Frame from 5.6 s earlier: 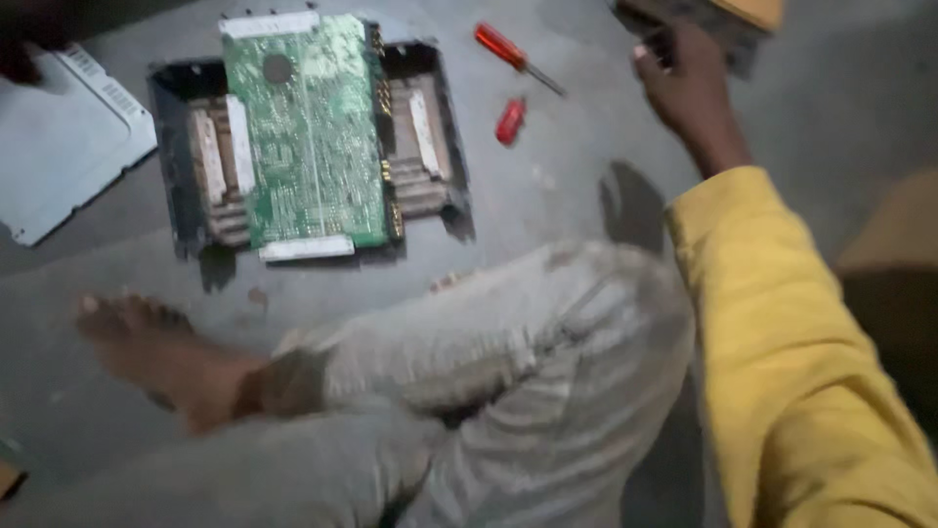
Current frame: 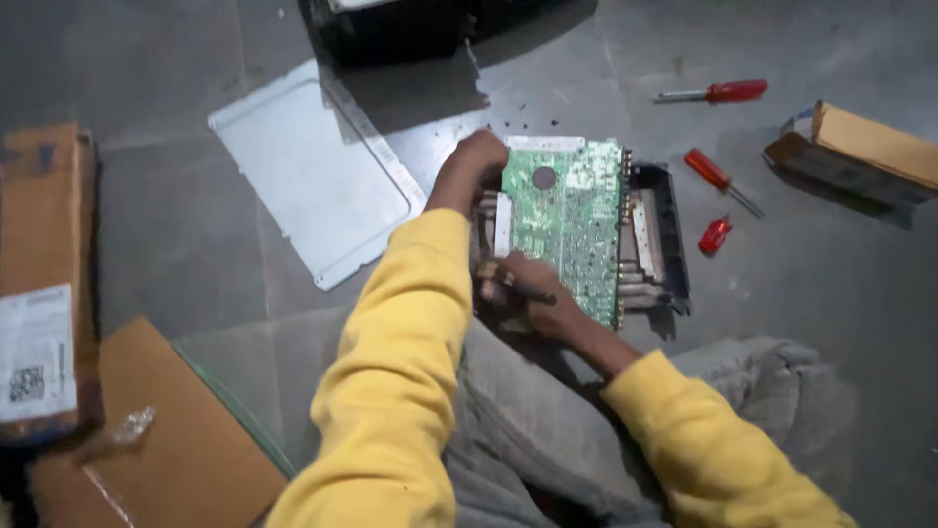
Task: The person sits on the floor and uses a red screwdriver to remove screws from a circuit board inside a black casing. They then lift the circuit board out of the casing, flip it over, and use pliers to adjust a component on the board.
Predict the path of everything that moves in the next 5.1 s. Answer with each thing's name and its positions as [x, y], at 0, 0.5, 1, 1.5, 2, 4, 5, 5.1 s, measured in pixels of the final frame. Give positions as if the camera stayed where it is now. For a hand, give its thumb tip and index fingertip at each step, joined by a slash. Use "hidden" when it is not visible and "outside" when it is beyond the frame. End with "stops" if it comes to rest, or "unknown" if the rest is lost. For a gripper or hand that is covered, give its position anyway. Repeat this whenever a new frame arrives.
green and orange circuit board: [564, 223] [551, 212] [567, 228] [566, 235] [544, 231] [513, 214] [503, 238] [504, 230]
black-handled paintbrush: [513, 283] [542, 248] [596, 296] [742, 232] [753, 229] [656, 223] [672, 250] [655, 243]
left hand: [505, 154]/[498, 153] [508, 119]/[504, 145] [519, 148]/[501, 171] [572, 183]/[564, 182] [625, 332]/[630, 324] [520, 99]/[512, 107] [533, 124]/[493, 94] [553, 165]/[488, 82]
right hand: [514, 253]/[500, 247] [541, 246]/[545, 232] [599, 298]/[591, 289] [718, 217]/[742, 201] [745, 203]/[751, 190] [652, 220]/[643, 192] [649, 236]/[652, 215] [631, 234]/[633, 209]

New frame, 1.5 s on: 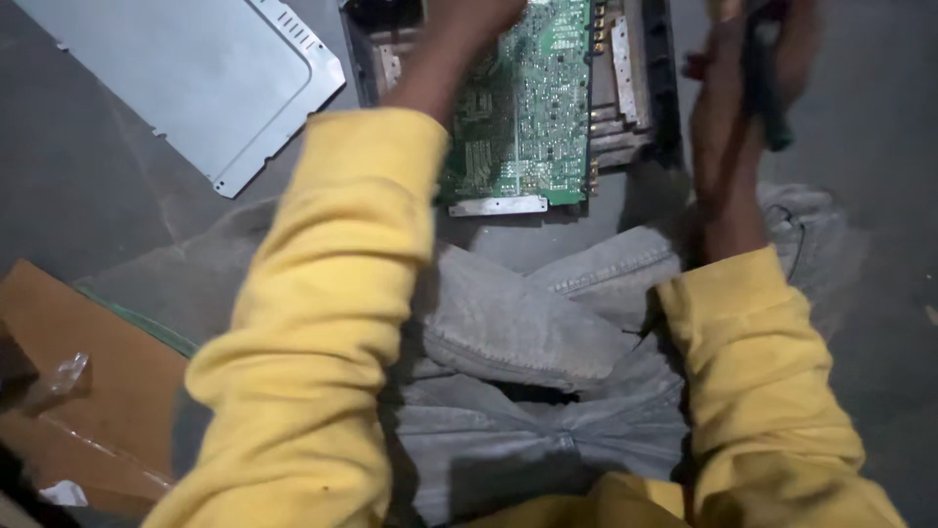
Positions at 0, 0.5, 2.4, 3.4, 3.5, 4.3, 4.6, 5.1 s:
green and orange circuit board: [525, 85] [497, 83] [455, 63] [437, 99] [432, 88] [509, 54] [523, 93] [514, 97]
black-handled paintbrush: [755, 51] [769, 45] [631, 50] [655, 90] [632, 82] [727, 27] [572, 83] [567, 41]
left hand: [526, 4]/[517, 4] [600, 202]/[607, 191] outside outside outside outside outside outside
right hand: [724, 32]/[760, 1] [764, 3]/outside [625, 46]/outside [623, 72]/[629, 38] [599, 72]/[603, 33] outside [555, 80]/[553, 45] [546, 41]/[545, 17]

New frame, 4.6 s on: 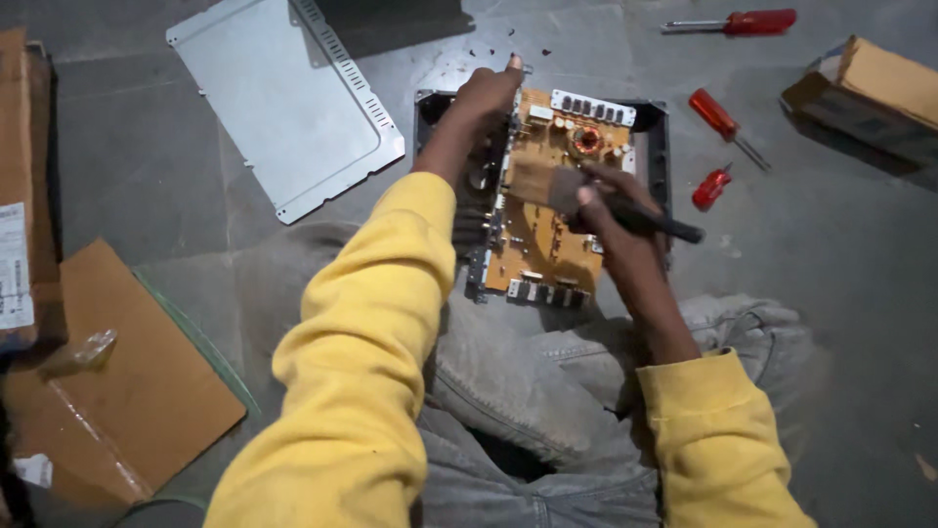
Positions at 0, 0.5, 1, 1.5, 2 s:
black-handled paintbrush: [598, 199] [597, 166] [571, 202] [605, 190] [636, 157]
left hand: [518, 58]/[498, 89] [508, 102]/[500, 91] [516, 96]/[505, 88] [535, 122]/[518, 108] [525, 133]/[519, 124]
right hand: [584, 196]/[586, 169] [580, 164]/[582, 146] [571, 187]/[558, 179] [587, 185]/[595, 166] [612, 165]/[614, 163]

